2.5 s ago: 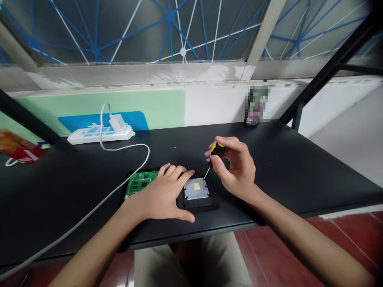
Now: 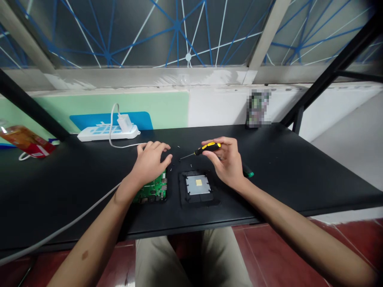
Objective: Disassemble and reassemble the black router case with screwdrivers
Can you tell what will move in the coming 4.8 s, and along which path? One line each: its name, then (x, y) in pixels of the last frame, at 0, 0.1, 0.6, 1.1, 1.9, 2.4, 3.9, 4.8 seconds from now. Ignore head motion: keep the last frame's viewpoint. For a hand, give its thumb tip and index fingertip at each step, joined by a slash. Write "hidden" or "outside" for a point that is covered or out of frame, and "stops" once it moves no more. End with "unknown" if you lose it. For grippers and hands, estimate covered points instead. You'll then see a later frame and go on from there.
black and yellow screwdriver: (202, 150) (201, 150) (217, 145) (231, 162) stops
left hand: (170, 154)/(170, 151) (170, 155)/(170, 151) (172, 155)/(171, 151) (192, 183)/(197, 177) (195, 187)/(199, 185) (203, 200)/(208, 193) (203, 198)/(210, 194) (203, 195)/(209, 193)
right hand: (204, 154)/(214, 144) (203, 154)/(213, 144) (222, 141)/(232, 132) (236, 153)/(237, 142) (235, 153)/(234, 143) (235, 153)/(234, 142) (234, 151)/(237, 141) (237, 155)/(241, 141)

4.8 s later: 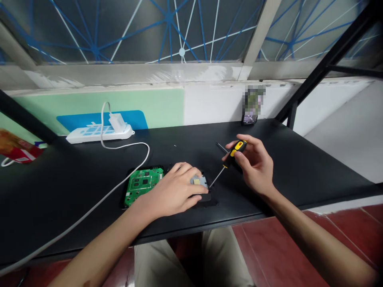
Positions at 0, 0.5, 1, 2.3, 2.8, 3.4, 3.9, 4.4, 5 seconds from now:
black and yellow screwdriver: (230, 159) (222, 160) (216, 165) (232, 157) (230, 164) (230, 164) (231, 164) (231, 164) (226, 165)
left hand: (202, 195)/(207, 193) (200, 195)/(206, 193) (199, 195)/(197, 169) (203, 198)/(206, 194) (201, 198)/(205, 193) (201, 198)/(206, 194) (202, 198)/(205, 194) (203, 199)/(206, 194) (198, 206)/(200, 173)
right hand: (235, 153)/(239, 138) (225, 159)/(227, 141) (210, 170)/(216, 151) (235, 146)/(243, 131) (234, 153)/(244, 141) (232, 155)/(244, 142) (233, 154)/(245, 142) (232, 155)/(246, 142) (225, 162)/(239, 143)

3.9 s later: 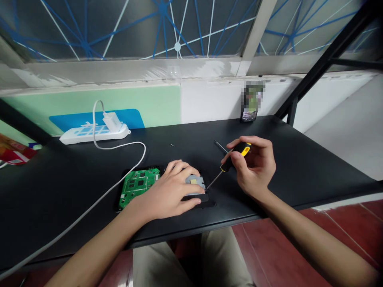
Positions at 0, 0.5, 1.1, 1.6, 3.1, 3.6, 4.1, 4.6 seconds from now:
black and yellow screwdriver: (229, 163) (229, 164) (223, 165) (210, 166) (217, 164) stops
left hand: (200, 199)/(203, 195) (201, 200)/(204, 195) (196, 207)/(197, 173) (192, 213)/(196, 172) (195, 213)/(195, 172) stops
right hand: (231, 154)/(243, 141) (230, 155)/(244, 141) (223, 162)/(237, 142) (208, 175)/(207, 152) (218, 161)/(222, 147) (213, 162)/(219, 143) (224, 160)/(220, 137) (222, 162)/(219, 141)

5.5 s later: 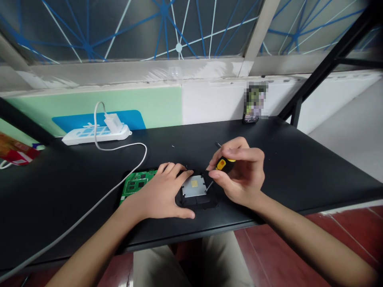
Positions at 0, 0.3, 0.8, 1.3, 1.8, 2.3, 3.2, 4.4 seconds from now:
right hand: (209, 173)/(225, 154) (217, 166)/(221, 146) (227, 166)/(223, 148) (226, 172)/(221, 153) (217, 179)/(223, 154) (208, 171)/(220, 150) (228, 169)/(222, 149) (219, 173)/(227, 157)

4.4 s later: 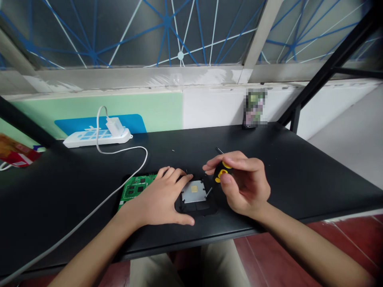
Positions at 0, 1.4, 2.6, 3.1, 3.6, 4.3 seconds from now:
right hand: (219, 179)/(227, 163) (209, 177)/(224, 162) (215, 178)/(222, 166) (212, 182)/(219, 169) (208, 179)/(219, 168) (205, 180)/(216, 168)

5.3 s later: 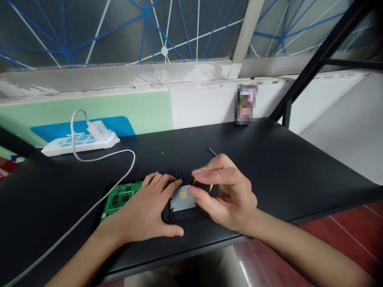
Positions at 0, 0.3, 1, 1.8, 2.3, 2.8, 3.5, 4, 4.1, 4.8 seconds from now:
black and yellow screwdriver: (202, 185) (201, 188) (199, 187) (201, 187) (197, 183) (200, 142) (169, 157) stops
left hand: (183, 231)/(187, 186) (183, 232)/(187, 188) (184, 231)/(187, 188) (182, 230)/(186, 186) (182, 228)/(185, 185) (181, 230)/(178, 177) (141, 172)/(149, 161) stops
right hand: (190, 189)/(194, 180) (187, 190)/(193, 180) (186, 187)/(194, 181) (190, 193)/(192, 181) (191, 185)/(189, 174) (200, 138)/(212, 114) (173, 156)/(177, 142) (173, 156)/(177, 143) stops

